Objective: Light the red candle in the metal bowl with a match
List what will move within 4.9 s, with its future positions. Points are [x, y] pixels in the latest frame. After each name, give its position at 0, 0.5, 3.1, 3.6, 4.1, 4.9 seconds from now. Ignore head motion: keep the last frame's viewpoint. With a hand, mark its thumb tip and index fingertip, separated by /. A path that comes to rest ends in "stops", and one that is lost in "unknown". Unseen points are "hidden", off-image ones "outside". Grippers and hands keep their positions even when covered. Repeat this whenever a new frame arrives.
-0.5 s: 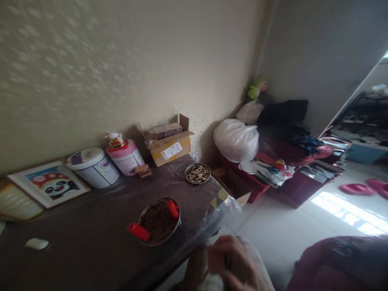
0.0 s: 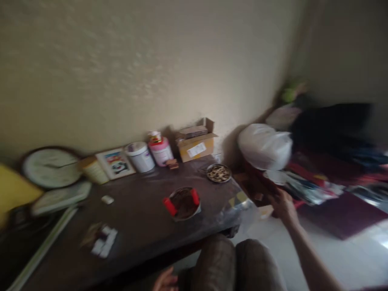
small reddish-brown matchbox: hidden hidden hidden hidden [90, 238] [139, 268]

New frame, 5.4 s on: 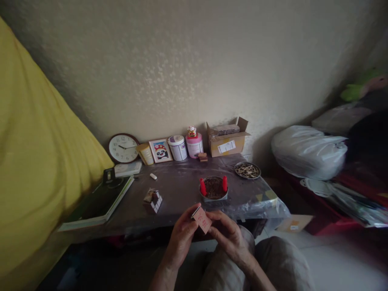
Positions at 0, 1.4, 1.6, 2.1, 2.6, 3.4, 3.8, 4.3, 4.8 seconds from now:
small reddish-brown matchbox: [202, 219] [206, 219] [206, 219] [202, 225] [203, 228] [203, 232] [203, 235] [202, 233] [203, 231]
left hand: [196, 221]/[199, 205] [199, 218]/[205, 205] [200, 218]/[206, 208] [199, 217]/[205, 211] [201, 218]/[208, 211] [202, 222]/[210, 219] [203, 224]/[212, 221] [201, 223]/[210, 218] [201, 221]/[208, 216]
right hand: [208, 228]/[206, 217] [214, 228]/[211, 223] [214, 228]/[211, 224] [217, 215]/[214, 217] [214, 223]/[211, 226] [215, 229]/[212, 233] [216, 232]/[215, 236] [221, 228]/[217, 229] [218, 221]/[212, 223]

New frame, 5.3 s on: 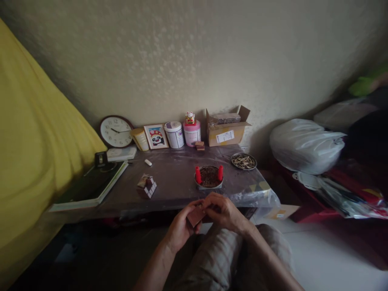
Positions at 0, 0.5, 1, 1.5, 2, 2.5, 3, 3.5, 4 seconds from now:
small reddish-brown matchbox: [196, 216] [191, 210] [189, 209] [186, 212] [186, 218] [185, 222] [187, 216] [185, 208] [188, 206]
wooden matchstick: [205, 207] [201, 205] hidden hidden hidden hidden hidden [204, 199] [203, 199]
left hand: [195, 205]/[202, 202] [190, 199]/[195, 197] [187, 199]/[190, 196] [185, 203]/[188, 199] [185, 207]/[187, 206] [182, 212]/[186, 208] [186, 221]/[187, 206] [185, 210]/[188, 204] [187, 208]/[190, 201]
right hand: [207, 210]/[203, 210] [207, 203]/[203, 202] [194, 218]/[193, 203] [190, 225]/[190, 207] [186, 232]/[189, 211] [187, 234]/[186, 216] [193, 226]/[192, 216] [213, 202]/[212, 198] [213, 201]/[209, 198]

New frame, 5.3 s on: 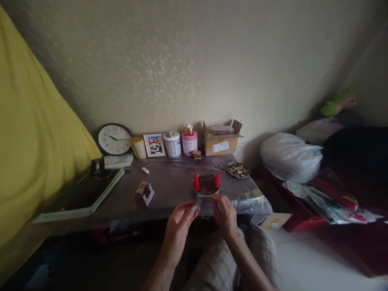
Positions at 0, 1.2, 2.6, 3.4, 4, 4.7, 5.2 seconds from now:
small reddish-brown matchbox: [193, 207] [179, 207] [177, 205] stops
wooden matchstick: [206, 196] [214, 186] [201, 174] [199, 174] [199, 173] [199, 174] [230, 154]
left hand: [192, 206]/[195, 203] [178, 206]/[179, 204] [175, 203]/[176, 203] stops
right hand: [215, 200]/[209, 199] [219, 188]/[216, 190] [205, 176]/[205, 177] [203, 174]/[203, 177] [204, 175]/[203, 177] [203, 175]/[203, 176] [238, 157]/[237, 162]

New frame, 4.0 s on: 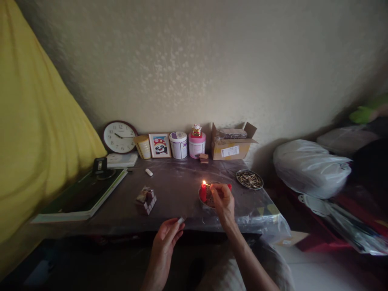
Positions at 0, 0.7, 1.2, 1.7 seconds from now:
wooden matchstick: [207, 185] [207, 186] [249, 169] [290, 172]
right hand: [213, 188]/[211, 189] [212, 188]/[212, 189] [259, 174]/[257, 179] [290, 176]/[280, 183]

